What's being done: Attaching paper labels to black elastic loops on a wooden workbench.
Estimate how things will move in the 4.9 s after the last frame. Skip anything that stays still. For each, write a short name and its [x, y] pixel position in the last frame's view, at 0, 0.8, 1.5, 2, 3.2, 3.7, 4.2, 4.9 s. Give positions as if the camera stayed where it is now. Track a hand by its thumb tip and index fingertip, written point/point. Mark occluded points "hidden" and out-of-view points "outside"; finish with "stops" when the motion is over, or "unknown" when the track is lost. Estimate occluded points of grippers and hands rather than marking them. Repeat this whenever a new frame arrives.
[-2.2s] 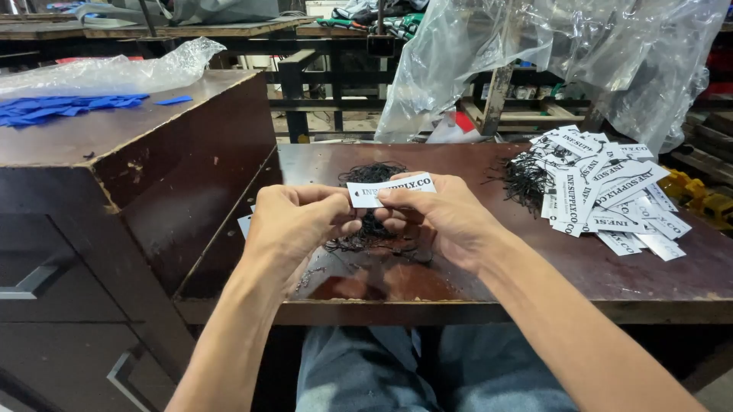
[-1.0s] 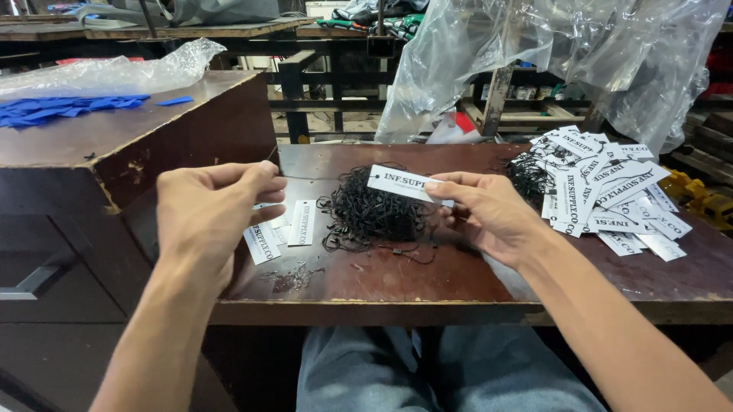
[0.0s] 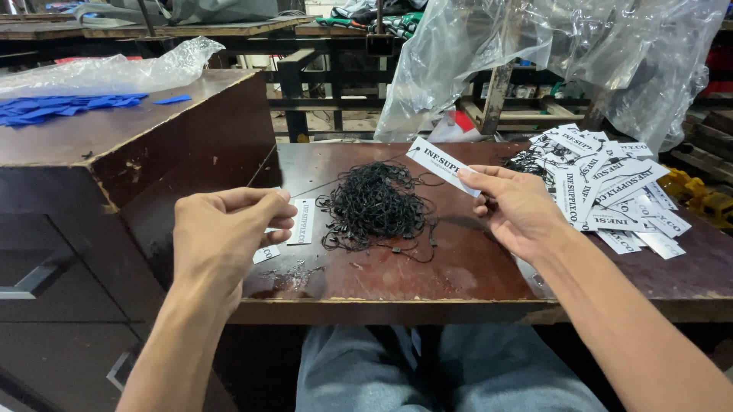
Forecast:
white printed paper label: [444, 167] [535, 131] [603, 149] stops
black elastic loop: [338, 180] [509, 127] hidden hidden hidden hidden hidden hidden
black elastic loop: hidden hidden hidden hidden hidden hidden [322, 169] [314, 188]
left hand: [288, 204]/[290, 199] [356, 205]/[357, 212] [314, 212]/[319, 237] [334, 232]/[336, 248] [351, 208]/[358, 208] [318, 192]/[324, 184] [301, 162]/[304, 163] [264, 174]/[261, 175]
right hand: [457, 171]/[462, 170] [540, 157]/[551, 147] [598, 152]/[618, 150] [452, 196]/[454, 193] [384, 206]/[373, 192] [389, 195]/[383, 188] [368, 207]/[366, 190] [412, 184]/[404, 167]

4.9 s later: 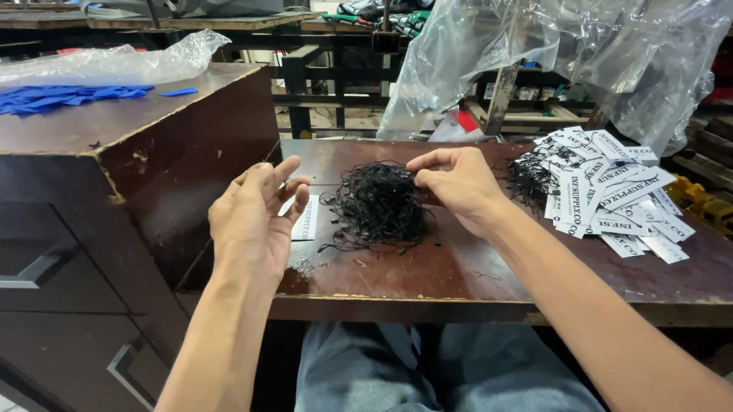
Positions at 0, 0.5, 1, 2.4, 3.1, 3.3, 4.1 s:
black elastic loop: [321, 183] [319, 173] [318, 163] [347, 179] stops
left hand: [272, 168]/[269, 169] [285, 166]/[270, 157] [275, 178]/[264, 170] [341, 177]/[355, 166] [340, 164]/[343, 156] [342, 177]/[348, 172] [340, 177]/[345, 174]
right hand: [419, 181]/[411, 164] [366, 195]/[352, 180] [379, 147]/[374, 147] [382, 185]/[379, 170] [359, 187]/[353, 175] [363, 181]/[357, 173] [361, 179]/[357, 171]

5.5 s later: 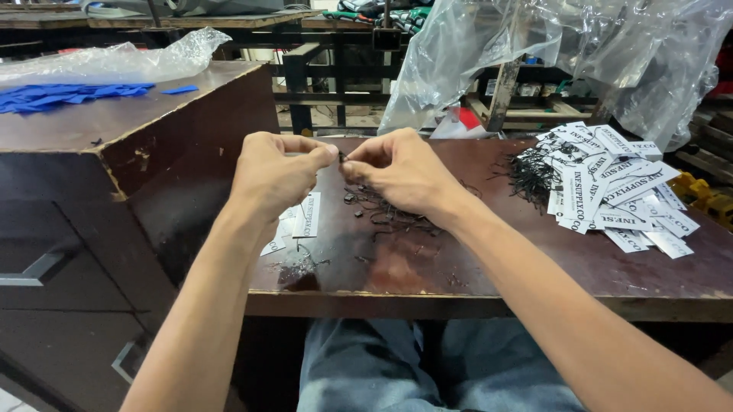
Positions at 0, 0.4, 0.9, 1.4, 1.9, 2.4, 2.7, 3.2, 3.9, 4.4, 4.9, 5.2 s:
white printed paper label: [307, 215] [307, 215] [307, 215] [307, 215] [307, 215] [307, 215] [307, 215] [314, 207] [320, 200] [326, 204] [317, 231] [309, 254]
small stack of white labels: [281, 232] [281, 232] [281, 232] [281, 232] [281, 232] [281, 232] [281, 232] [281, 232] [281, 232] [281, 232] [276, 206] [274, 222]
tangled pile of black loops: [401, 199] [401, 200] [414, 183] stops
black elastic loop: [332, 172] [308, 228] [313, 207] [341, 194] [365, 202] [380, 205] [395, 212] [407, 219] [407, 231] stops
left hand: [328, 160]/[335, 157] [326, 161]/[328, 164] [317, 147]/[322, 147] [338, 154]/[341, 155] [368, 188]/[362, 177] [373, 223]/[374, 207] [387, 249]/[391, 232] [345, 213]/[341, 196] [320, 212]/[310, 204] [321, 216]/[317, 203] [341, 345]/[326, 228] [296, 316]/[311, 253]
right hand: [337, 170]/[332, 170] [349, 174]/[351, 170] [331, 193]/[324, 212] [352, 179]/[329, 198] [345, 188]/[344, 204] [381, 165]/[388, 162] [408, 158]/[422, 156] [436, 154]/[447, 145] [440, 187]/[432, 185] [432, 193]/[423, 191] stops

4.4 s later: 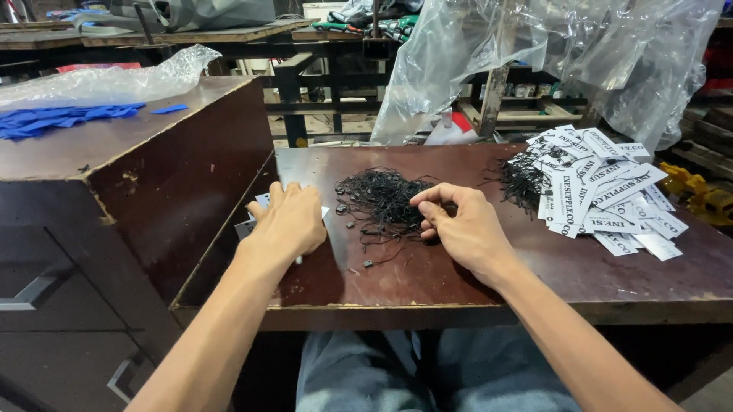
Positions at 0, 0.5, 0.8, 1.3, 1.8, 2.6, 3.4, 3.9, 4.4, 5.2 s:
white printed paper label: [316, 217] [304, 247] [296, 271] [303, 247] [326, 236] [336, 218] [373, 250] [387, 251] [388, 250] [364, 239]
small stack of white labels: [259, 215] [263, 224] [261, 240] stops
black elastic loop: [397, 243] [395, 244] [395, 244] [400, 246] [404, 245] [371, 229] [379, 211] [378, 211] [371, 211] [341, 206]
left hand: [313, 229]/[309, 215] [331, 359]/[317, 242] [286, 332]/[302, 267] [287, 269]/[287, 219] [346, 251]/[330, 209] [340, 230]/[349, 220] [372, 202]/[384, 219] [377, 220]/[380, 215] [375, 219]/[375, 220] [338, 209]/[340, 205]
right hand: [420, 204]/[411, 202] [421, 204]/[409, 208] [422, 204]/[409, 207] [407, 195]/[398, 194] [386, 203]/[383, 193] [381, 210]/[394, 194] [382, 208]/[396, 196] [378, 208]/[389, 197] [369, 209]/[381, 203] [358, 215]/[367, 205]

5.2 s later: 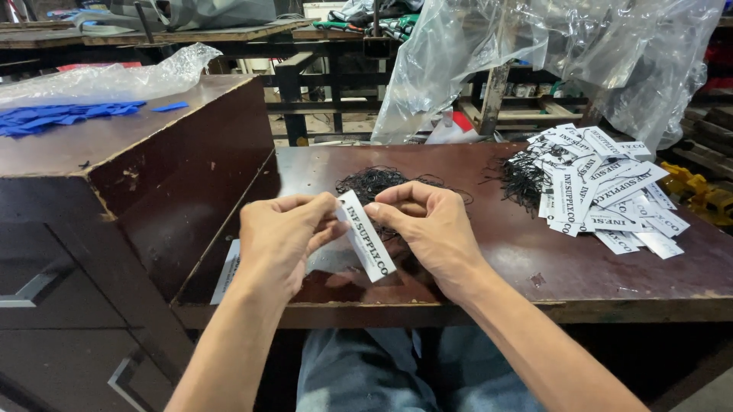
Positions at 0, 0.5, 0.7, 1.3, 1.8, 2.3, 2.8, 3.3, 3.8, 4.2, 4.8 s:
white printed paper label: [366, 236] [325, 208] [337, 203] [373, 193] [387, 192] [419, 160] [594, 142] [575, 158] [563, 173] stops
white printed paper label: [226, 272] [226, 272] [226, 272] [226, 272] [226, 272] [226, 272] [226, 272] [226, 272] [240, 265] [256, 259] [266, 248]
small stack of white labels: [263, 238] [263, 238] [263, 238] [263, 238] [263, 238] [263, 238] [263, 238] [263, 238] [271, 229] [275, 217] [273, 231]
tangled pile of black loops: [396, 190] [396, 190] [396, 190] [396, 190] [396, 190] [396, 190] [396, 190] [396, 190] [396, 190] [382, 207] [396, 215]
black elastic loop: [342, 204] [293, 183] [291, 180] [296, 180] [301, 193] [382, 163] hidden hidden hidden hidden hidden
left hand: [340, 207]/[341, 203] [296, 187]/[298, 183] [287, 188]/[286, 183] [254, 190]/[255, 187] [240, 197]/[237, 203] [318, 225]/[327, 224] [388, 228]/[394, 242] [388, 234]/[394, 239] [277, 254]/[271, 248] [341, 225]/[339, 226] [393, 205]/[399, 182]
right hand: [360, 213]/[368, 203] [348, 237]/[354, 221] [362, 227]/[366, 211] [403, 215]/[405, 202] [406, 213]/[409, 203] [440, 195]/[438, 180] [606, 159]/[621, 150] [597, 163]/[604, 163] [444, 203]/[445, 199] [418, 198]/[415, 190] [393, 199]/[384, 189]

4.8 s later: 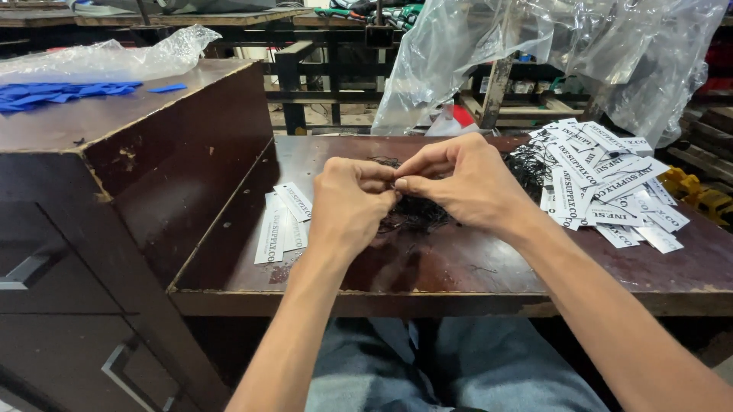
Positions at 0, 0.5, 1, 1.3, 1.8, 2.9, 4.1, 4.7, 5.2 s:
white printed paper label: [270, 233] [270, 233] hidden hidden hidden hidden [270, 233] [258, 264] [226, 240]
tangled pile of black loops: [407, 198] [391, 198] [397, 197] [400, 197] [386, 189] stops
black elastic loop: [395, 183] [369, 194] [318, 166] [302, 159] [312, 172] [346, 199] [362, 226] stops
left hand: [396, 193]/[404, 171] [361, 198]/[365, 187] [328, 167]/[324, 162] [307, 154]/[306, 153] [312, 167]/[315, 173] [338, 193]/[336, 201] [314, 243]/[289, 208] [266, 293]/[275, 271] [225, 261]/[207, 208]
right hand: [398, 187]/[389, 176] [401, 205]/[395, 185] [435, 179]/[428, 170] [460, 166]/[456, 159] [408, 182]/[398, 174] [356, 196]/[359, 191] [389, 200]/[387, 189] [383, 202]/[384, 202] [370, 208]/[367, 213]

